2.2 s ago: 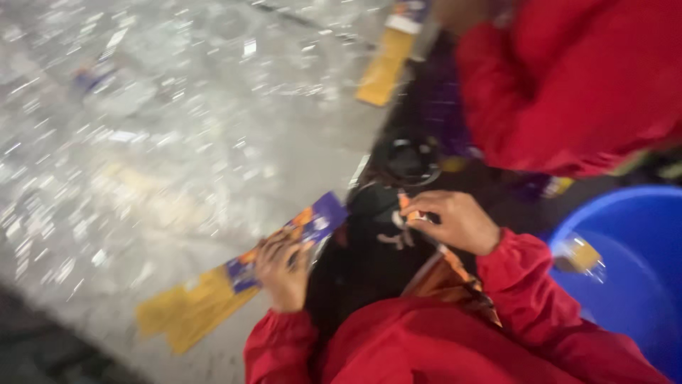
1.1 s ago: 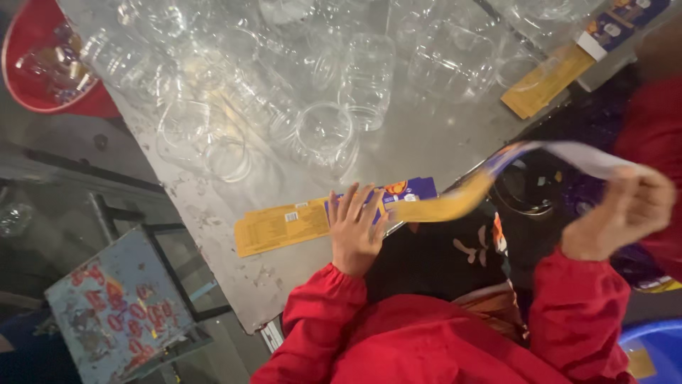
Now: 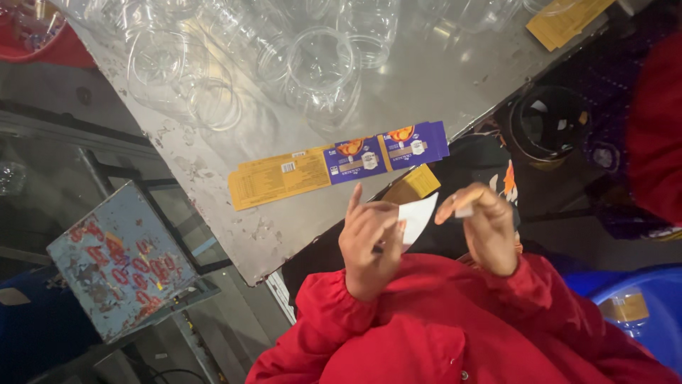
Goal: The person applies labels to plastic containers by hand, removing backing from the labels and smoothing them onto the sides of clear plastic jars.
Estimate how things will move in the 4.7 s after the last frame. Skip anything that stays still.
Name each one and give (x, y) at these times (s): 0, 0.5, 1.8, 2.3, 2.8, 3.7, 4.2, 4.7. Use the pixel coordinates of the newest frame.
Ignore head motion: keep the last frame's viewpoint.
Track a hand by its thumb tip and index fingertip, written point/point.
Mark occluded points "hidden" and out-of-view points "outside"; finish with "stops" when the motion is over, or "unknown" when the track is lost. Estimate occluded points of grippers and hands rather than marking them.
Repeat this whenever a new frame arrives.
purple and yellow label: (412, 210) (436, 218) hidden hidden (422, 215) (383, 190) (479, 185) (517, 193)
clear plastic jar: (322, 77) (322, 77) (322, 77) (322, 77) (322, 77) (322, 77) (322, 77) (364, 178)
left hand: (400, 218)/(397, 218) (412, 235)/(412, 219) (408, 212)/(399, 213) (410, 211)/(406, 213) (411, 210)/(407, 214) (357, 176)/(358, 172) (367, 141)/(299, 112) (381, 155)/(349, 99)
right hand: (460, 205)/(452, 196) (435, 231)/(437, 237) (415, 211)/(410, 198) (417, 214)/(416, 201) (417, 216)/(417, 206) (492, 167)/(498, 155) (513, 181)/(507, 177) (563, 180)/(563, 169)

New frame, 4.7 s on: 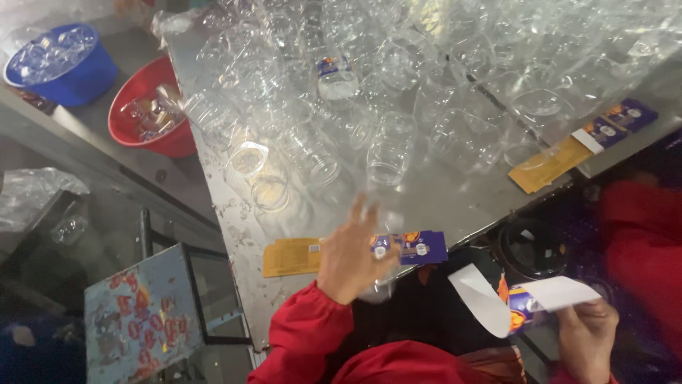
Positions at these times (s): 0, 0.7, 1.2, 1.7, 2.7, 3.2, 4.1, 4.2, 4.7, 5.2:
purple and yellow label: (514, 305) (437, 346) (429, 318) (438, 287) (457, 303) (577, 350) hidden hidden hidden hidden
clear plastic jar: (378, 267) (415, 316) (437, 314) (444, 283) (437, 301) (572, 350) hidden hidden hidden hidden
purple and yellow label: hidden hidden hidden hidden (350, 256) (350, 256) (347, 264) (347, 264) (422, 249) (429, 312)
left hand: (394, 251)/(373, 205) (406, 326)/(413, 308) (408, 313)/(419, 273) (415, 269)/(410, 245) (441, 320)/(424, 283) (414, 278)/(410, 261) (412, 269)/(411, 252) (405, 265)/(407, 254) (408, 264)/(404, 240) (430, 306)/(431, 303)
right hand: (555, 298)/(554, 288) (444, 323)/(446, 321) (479, 338)/(485, 326) (463, 330)/(448, 314) (465, 304)/(483, 277) (597, 322)/(610, 298) (430, 253)/(428, 243) (430, 252)/(432, 237) (528, 238)/(527, 234) (446, 302)/(447, 293)

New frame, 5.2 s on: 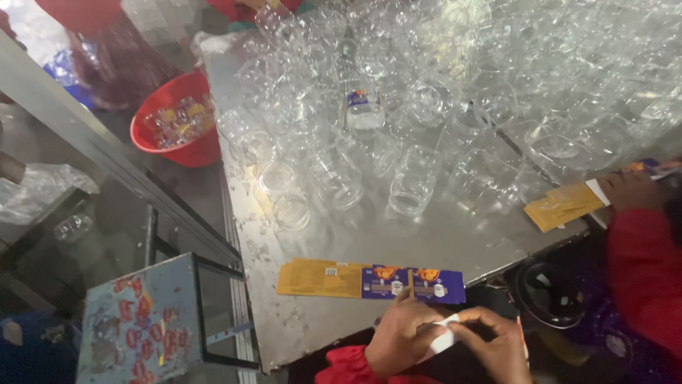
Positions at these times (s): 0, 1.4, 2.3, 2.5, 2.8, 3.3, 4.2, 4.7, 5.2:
purple and yellow label: (443, 334) (462, 343) (422, 300) (435, 358) (437, 346) (439, 326) (430, 319) (492, 316) (534, 348)
clear plastic jar: (413, 179) (413, 179) (413, 179) (413, 179) (413, 179) (413, 179) (413, 179) (413, 179) (444, 311)
left hand: (442, 330)/(442, 328) (451, 344)/(442, 340) (374, 300)/(369, 295) (432, 353)/(431, 345) (417, 344)/(416, 341) (427, 324)/(429, 318) (413, 307)/(418, 302) (433, 244)/(408, 216) (418, 271)/(420, 275)
right hand: (455, 330)/(456, 321) (435, 345)/(433, 322) (482, 323)/(481, 314) (438, 347)/(437, 346) (422, 348)/(425, 341) (465, 325)/(466, 308) (536, 298)/(539, 287) (513, 323)/(510, 315) (562, 341)/(555, 336)

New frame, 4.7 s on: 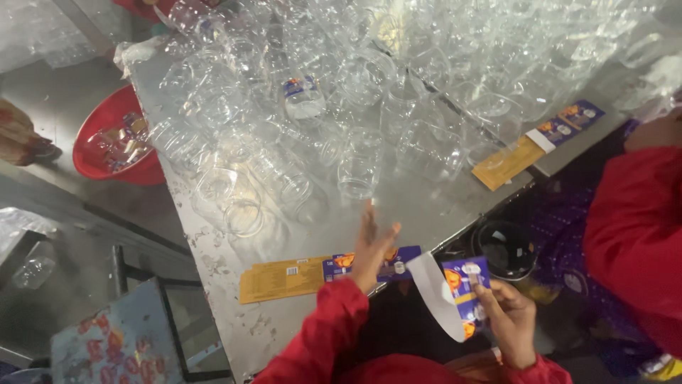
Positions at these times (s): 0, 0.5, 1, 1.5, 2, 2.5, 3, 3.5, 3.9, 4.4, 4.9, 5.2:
purple and yellow label: (454, 293) (498, 320) (431, 354) (437, 324) (427, 306) (446, 304) (444, 306) (528, 336) hidden hidden hidden hidden
clear plastic jar: (359, 165) (408, 298) (415, 325) (439, 316) (421, 288) (428, 302) (417, 306) (521, 335) hidden hidden hidden hidden
purple and yellow label: hidden hidden hidden hidden hidden (328, 277) (328, 277) (328, 277) (328, 277) (328, 277) (331, 281) (514, 214)
left hand: (394, 230)/(367, 205) (380, 261)/(385, 264) (406, 340)/(424, 305) (409, 311)/(414, 275) (404, 288)/(397, 265) (425, 331)/(409, 279) (428, 324)/(406, 283) (401, 293)/(396, 274) (394, 283)/(393, 259) (394, 277)/(392, 268) (400, 283)/(397, 272) (392, 274)/(393, 254)
right hand: (480, 292)/(476, 285) (525, 301)/(519, 298) (448, 322)/(456, 318) (478, 307)/(481, 297) (427, 369)/(431, 365) (444, 344)/(452, 338) (448, 318)/(468, 277) (550, 357)/(534, 325) (495, 353)/(490, 320) (421, 297)/(418, 281) (421, 281)/(419, 270) (643, 244)/(641, 241)

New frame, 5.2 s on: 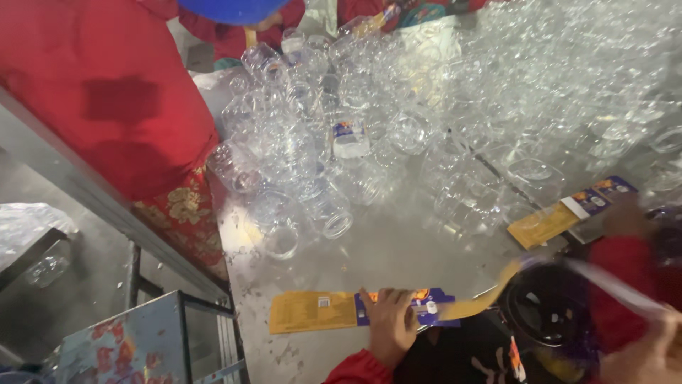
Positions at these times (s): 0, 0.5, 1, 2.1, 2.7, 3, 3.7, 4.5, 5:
purple and yellow label: (538, 267) (432, 350) (432, 343) (413, 345) (406, 340) (415, 342) (439, 331) (435, 353) (438, 335)
left hand: (412, 313)/(415, 292) (428, 351)/(425, 345) (423, 344)/(426, 336) (412, 334)/(407, 334) (396, 321)/(394, 321) (405, 327)/(405, 324) (420, 352)/(422, 348) (423, 345)/(420, 340) (414, 333)/(412, 324)
right hand: (665, 313)/(662, 310) (439, 346)/(440, 335) (471, 318)/(474, 305) (449, 299)/(442, 290) (466, 302)/(462, 285) (465, 302)/(473, 276) (430, 356)/(431, 347) (472, 326)/(465, 327) (429, 352)/(426, 358)

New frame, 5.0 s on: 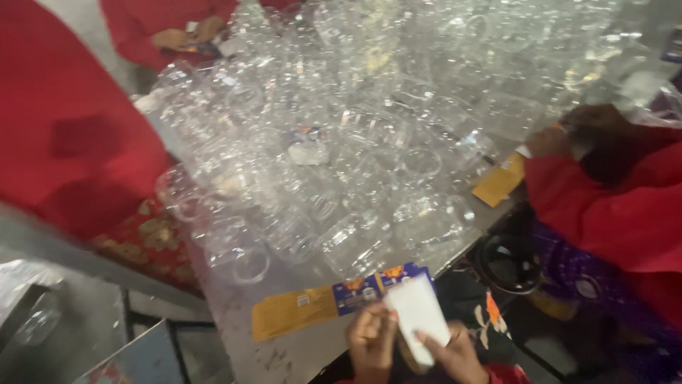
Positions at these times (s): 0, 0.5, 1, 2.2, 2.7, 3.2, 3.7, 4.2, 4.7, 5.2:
purple and yellow label: (418, 318) (422, 356) (427, 358) (386, 330) (453, 327) (469, 316) (499, 334) outside (437, 359) (443, 331)
clear plastic jar: (355, 241) (355, 241) (355, 241) (355, 241) (355, 241) (372, 270) (388, 332) (419, 357) (451, 356) (449, 328)
left hand: (395, 320)/(391, 312) (388, 362)/(388, 349) (418, 349)/(413, 335) (372, 317)/(372, 316) (394, 276)/(377, 244) (381, 290)/(345, 240) (375, 312)/(360, 301) (405, 371)/(410, 337) (413, 348)/(418, 307) (412, 315)/(409, 289)
right hand: (417, 334)/(415, 340) (430, 358)/(437, 349) (428, 348)/(426, 349) (489, 286)/(492, 272) (473, 324)/(471, 315) (496, 313)/(494, 303) (520, 320)/(517, 310) (426, 353)/(427, 339) (464, 361)/(463, 318) (482, 344)/(484, 336)

